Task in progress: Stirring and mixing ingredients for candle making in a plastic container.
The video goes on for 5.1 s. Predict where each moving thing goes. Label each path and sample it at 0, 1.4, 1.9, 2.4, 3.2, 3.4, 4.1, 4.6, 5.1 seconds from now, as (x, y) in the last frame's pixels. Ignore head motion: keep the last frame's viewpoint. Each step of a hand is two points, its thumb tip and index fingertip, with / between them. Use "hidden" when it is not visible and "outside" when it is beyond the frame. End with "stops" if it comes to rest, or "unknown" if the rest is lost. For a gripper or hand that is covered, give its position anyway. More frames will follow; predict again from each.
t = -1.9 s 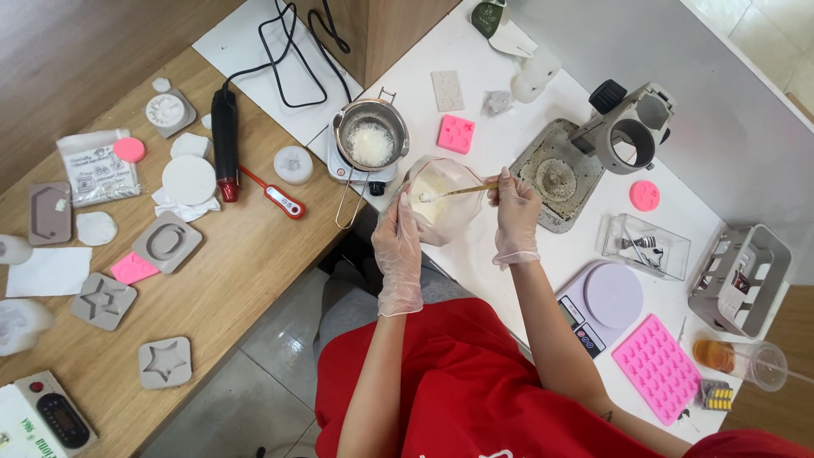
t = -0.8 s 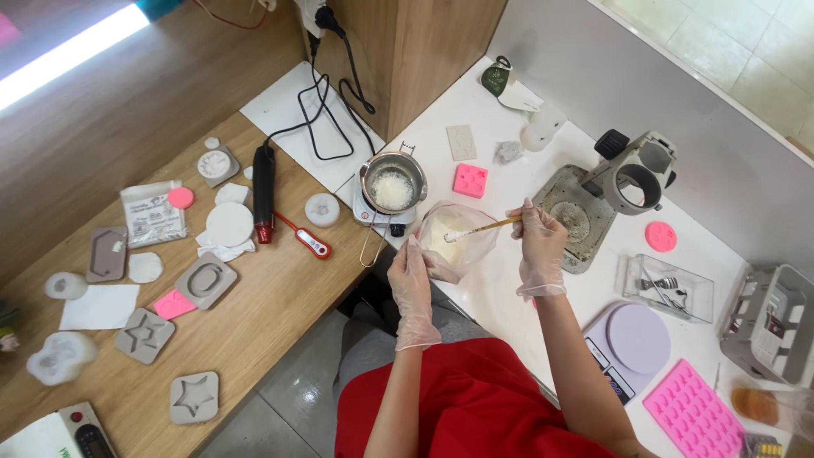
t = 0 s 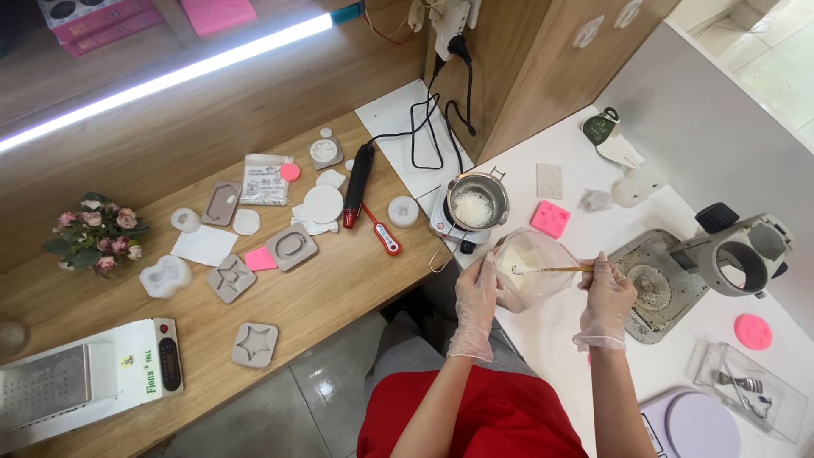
long gold spoon: (556, 268) (563, 252) (564, 265) (567, 238) (520, 181) (569, 232) (535, 262) (554, 268) (562, 267)
left hand: (494, 254)/(503, 273) (488, 263)/(497, 265) (495, 261)/(500, 255) (492, 260)/(505, 265) (490, 258)/(494, 254) (491, 268)/(494, 252) (508, 267)/(510, 254) (494, 270)/(495, 256) (495, 269)/(497, 258)
right hand: (605, 254)/(586, 264) (616, 225)/(595, 241) (614, 243)/(594, 256) (618, 211)/(598, 220) (543, 170)/(533, 173) (622, 218)/(604, 222) (566, 251)/(549, 258) (602, 256)/(585, 264) (613, 247)/(599, 256)

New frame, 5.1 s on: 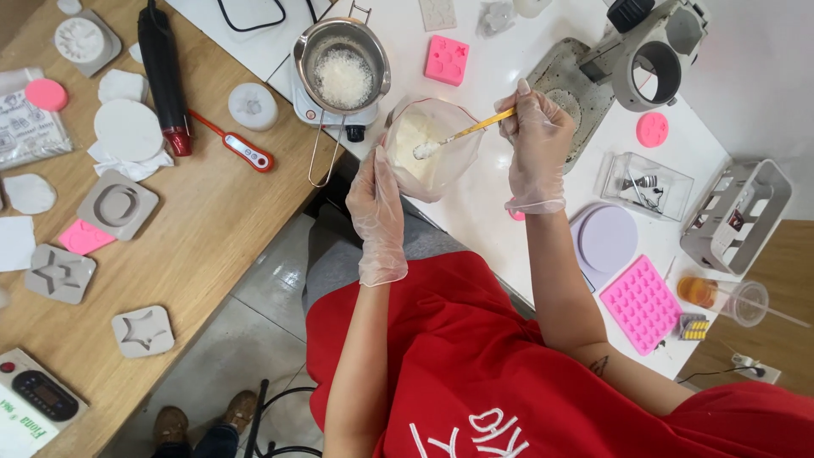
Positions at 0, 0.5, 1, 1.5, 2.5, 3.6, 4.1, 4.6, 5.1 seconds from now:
clear plastic bag of wax flakes: (430, 149) (426, 144) (425, 145) (417, 148) (413, 147) (419, 144) (417, 148) (421, 144) (382, 273)
long gold spoon: (468, 130) (466, 115) (407, 31) (357, 29) (436, 134) (465, 114) (382, 23) (446, 55) (464, 94)
left hand: (385, 158)/(387, 139) (382, 154)/(383, 135) (381, 155)/(385, 133) (379, 154)/(385, 137) (388, 153)/(389, 134) (378, 149)/(380, 136) (374, 153)/(382, 139) (364, 154)/(366, 136) (562, 261)/(542, 315)
right hand: (526, 86)/(510, 104) (523, 77)/(511, 89) outside/(445, 0) outside/(367, 9) (469, 111)/(451, 125) (519, 60)/(496, 87) outside (514, 22)/(490, 32) (507, 118)/(510, 108)

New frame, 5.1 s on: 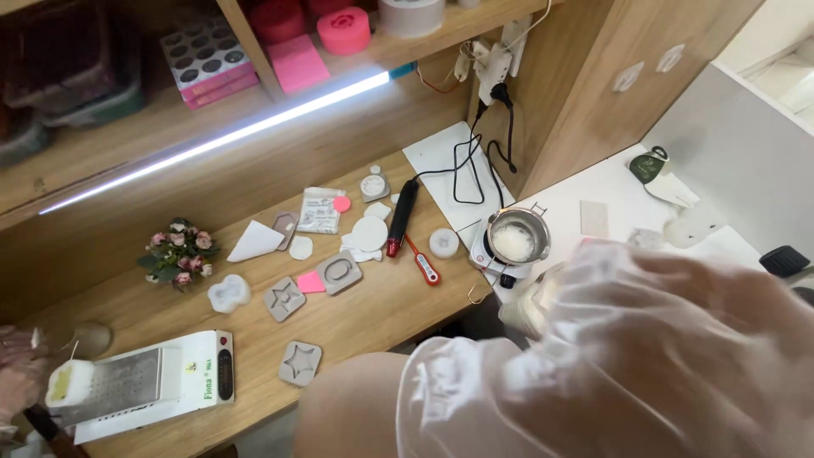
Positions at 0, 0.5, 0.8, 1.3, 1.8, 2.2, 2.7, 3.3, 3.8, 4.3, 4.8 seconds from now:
clear plastic bag of wax flakes: (532, 300) (532, 300) (571, 298) (556, 287) stops
long gold spoon: (587, 273) (595, 302) (583, 294) (570, 283) (576, 296) (577, 292) (588, 290) (589, 287) (585, 238) (534, 214) (580, 288)
left hand: (615, 320)/(601, 338) (730, 326)/(645, 317) (573, 265)/(533, 255) (534, 279)/(532, 269) (533, 284)/(533, 273) (520, 281)/(521, 274) (518, 283)/(523, 279) (521, 280)/(528, 281) (517, 279)/(528, 284) (517, 279)/(529, 278) (523, 283)/(524, 278)
right hand: (620, 302)/(625, 296) (615, 290)/(608, 302) (595, 297)/(596, 302) (591, 278)/(576, 289) (607, 285)/(589, 291) (626, 280)/(605, 288) (640, 267)/(613, 281) (637, 255)/(617, 270) (629, 208)/(614, 223) (543, 209)/(544, 213) (607, 277)/(596, 287)

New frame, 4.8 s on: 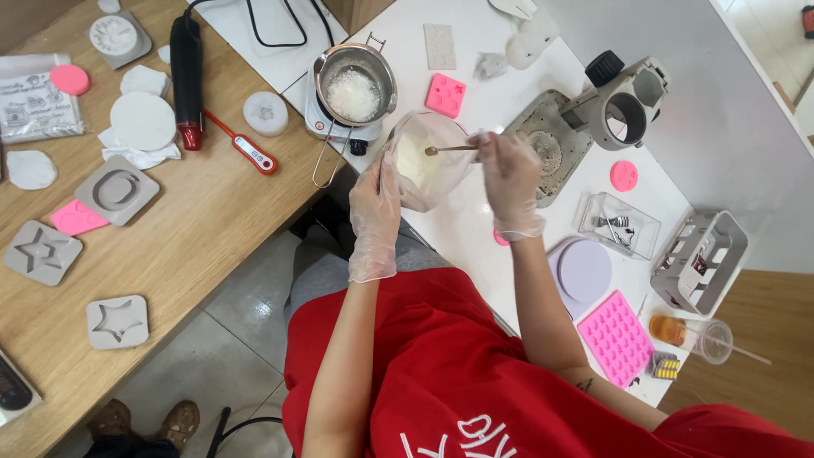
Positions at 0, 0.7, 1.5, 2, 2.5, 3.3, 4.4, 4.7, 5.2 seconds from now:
clear plastic bag of wax flakes: (429, 159) (425, 164) (433, 159) (438, 161) (429, 164) (430, 168) (427, 173) stops
long gold spoon: (458, 148) (442, 157) (455, 152) (469, 147) (471, 121) (421, 81) (447, 165) (459, 163) (418, 81)
left hand: (393, 160)/(393, 151) (400, 160)/(398, 151) (394, 159)/(407, 181) (394, 165)/(401, 166) (385, 161)/(400, 180) (387, 166)/(393, 165) (391, 174)/(394, 165) (385, 174)/(388, 167) (381, 179)/(387, 168)
right hand: (485, 126)/(473, 142) (484, 134)/(465, 147) (504, 124)/(486, 142) (519, 118)/(497, 135) (524, 76)/(499, 95) (462, 60)/(445, 72) (495, 141)/(471, 157) (513, 131)/(488, 151) (465, 48)/(450, 61)

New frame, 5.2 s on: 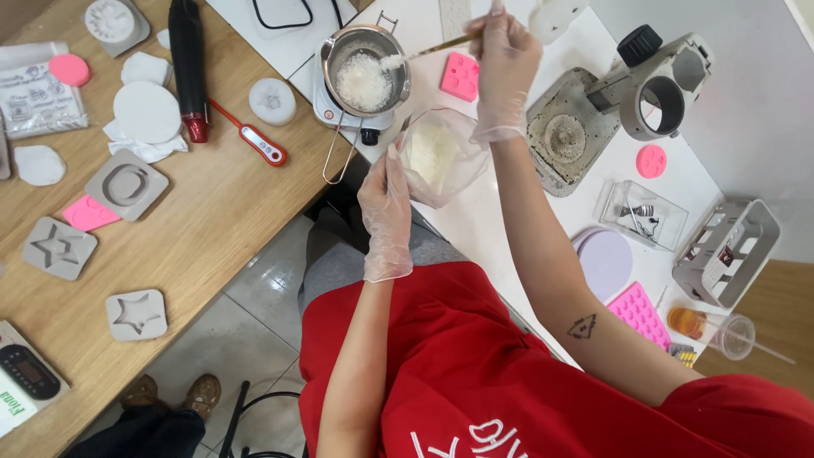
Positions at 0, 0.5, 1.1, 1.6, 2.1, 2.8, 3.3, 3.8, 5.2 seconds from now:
long gold spoon: (436, 48) (461, 57) (450, 149) (464, 146) (483, 112) (415, 53) (463, 143) (452, 148) (475, 69)
left hand: (394, 157)/(401, 145) (397, 157)/(404, 148) (417, 158)/(419, 150) (406, 157)/(409, 148) (398, 156)/(401, 145) (398, 154)/(408, 141) (404, 155)/(409, 144) (411, 157)/(413, 147) (399, 149)/(405, 138)
right hand: (490, 10)/(472, 25) (510, 40)/(492, 41) (479, 129)/(461, 145) (516, 119)/(490, 137) (544, 70)/(524, 91) (432, 37)/(427, 43) (489, 125)/(479, 144) (489, 127)/(471, 140) (542, 16)/(514, 46)

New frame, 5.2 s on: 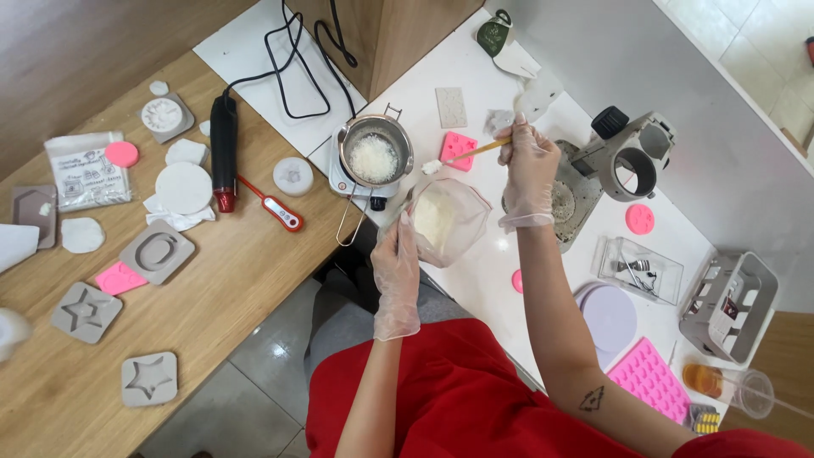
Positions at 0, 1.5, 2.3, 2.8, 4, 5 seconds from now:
long gold spoon: (471, 151) (447, 215) (476, 208) (487, 205) (407, 139) (472, 214)
left hand: (408, 219)/(413, 209) (419, 225)/(423, 216) (409, 221)/(411, 209) (409, 220)/(417, 208) (411, 219)/(412, 210) (427, 222)/(418, 198)
right hand: (522, 111)/(501, 133) (478, 197)/(460, 208) (525, 174)/(503, 193) (534, 164)/(514, 185) (419, 130)/(422, 140) (483, 203)/(490, 223)

